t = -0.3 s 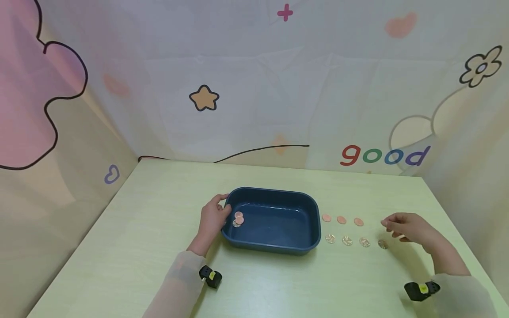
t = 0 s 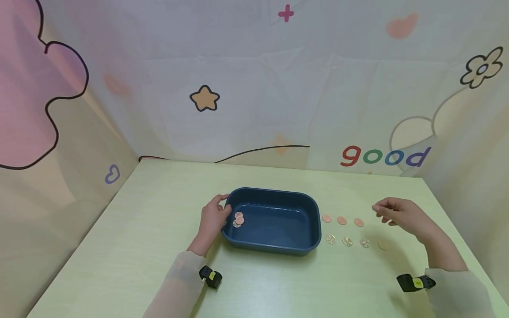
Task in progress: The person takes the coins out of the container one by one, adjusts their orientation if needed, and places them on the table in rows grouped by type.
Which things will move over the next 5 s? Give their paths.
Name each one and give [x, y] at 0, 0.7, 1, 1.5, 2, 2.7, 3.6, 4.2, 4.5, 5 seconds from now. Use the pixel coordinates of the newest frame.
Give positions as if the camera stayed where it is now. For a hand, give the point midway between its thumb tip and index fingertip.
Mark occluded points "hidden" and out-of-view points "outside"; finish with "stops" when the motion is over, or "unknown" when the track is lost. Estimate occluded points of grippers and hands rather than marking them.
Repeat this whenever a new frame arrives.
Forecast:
copper coin: [239, 220] [239, 220] [239, 220] [239, 220] [239, 220] [239, 219] [243, 218] [252, 203] [263, 203] [287, 210]
right hand: [369, 206] [307, 191] [283, 193] [259, 196] [249, 207] [243, 214] [248, 210] [256, 198] [266, 198] [289, 205]

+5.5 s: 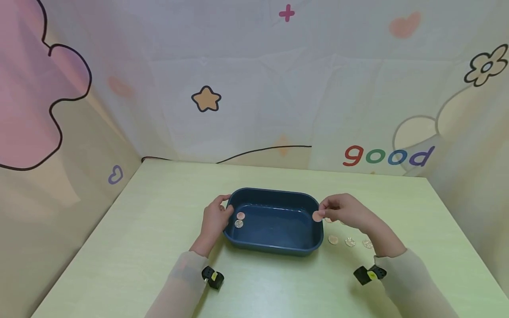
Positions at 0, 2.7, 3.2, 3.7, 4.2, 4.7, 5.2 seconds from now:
copper coin: [317, 216] hidden hidden [377, 224] stops

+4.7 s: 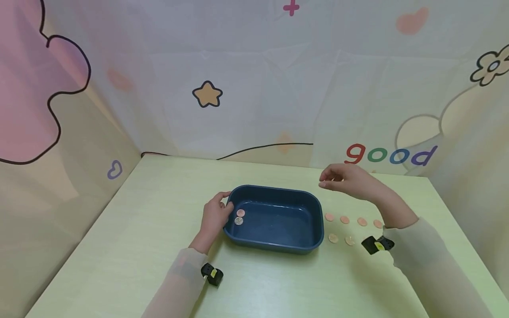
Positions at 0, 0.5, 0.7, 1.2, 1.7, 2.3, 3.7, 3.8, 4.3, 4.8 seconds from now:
copper coin: [240, 213] [240, 213] [240, 213] [240, 213] [240, 213] [241, 213] [254, 192] [256, 192] [297, 192] [351, 198]
right hand: [318, 184] [278, 190] [267, 191] [251, 201] [245, 206] [245, 210] [257, 188] [260, 188] [297, 188] [348, 194]

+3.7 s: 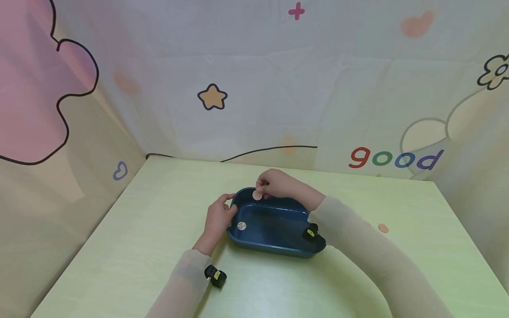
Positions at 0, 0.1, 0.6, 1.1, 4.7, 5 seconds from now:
copper coin: [258, 194] [260, 194] [301, 195] [356, 201] [401, 230] [401, 230]
right hand: [261, 190] [264, 190] [301, 191] [352, 197] unknown

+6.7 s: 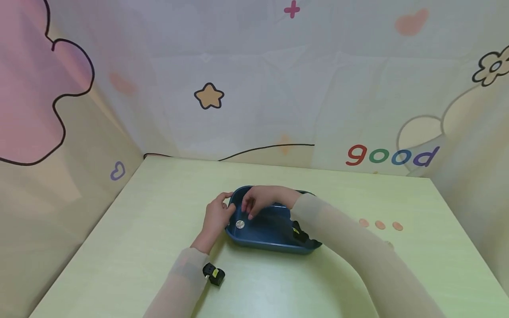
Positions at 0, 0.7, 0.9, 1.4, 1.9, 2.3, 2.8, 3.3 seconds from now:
gold coin: [240, 224] [240, 224] [240, 224] [241, 223] [245, 211] [254, 192] [281, 186] [320, 192]
right hand: [250, 210] [245, 218] [245, 219] [246, 216] [251, 205] [259, 188] [284, 184] [317, 190]

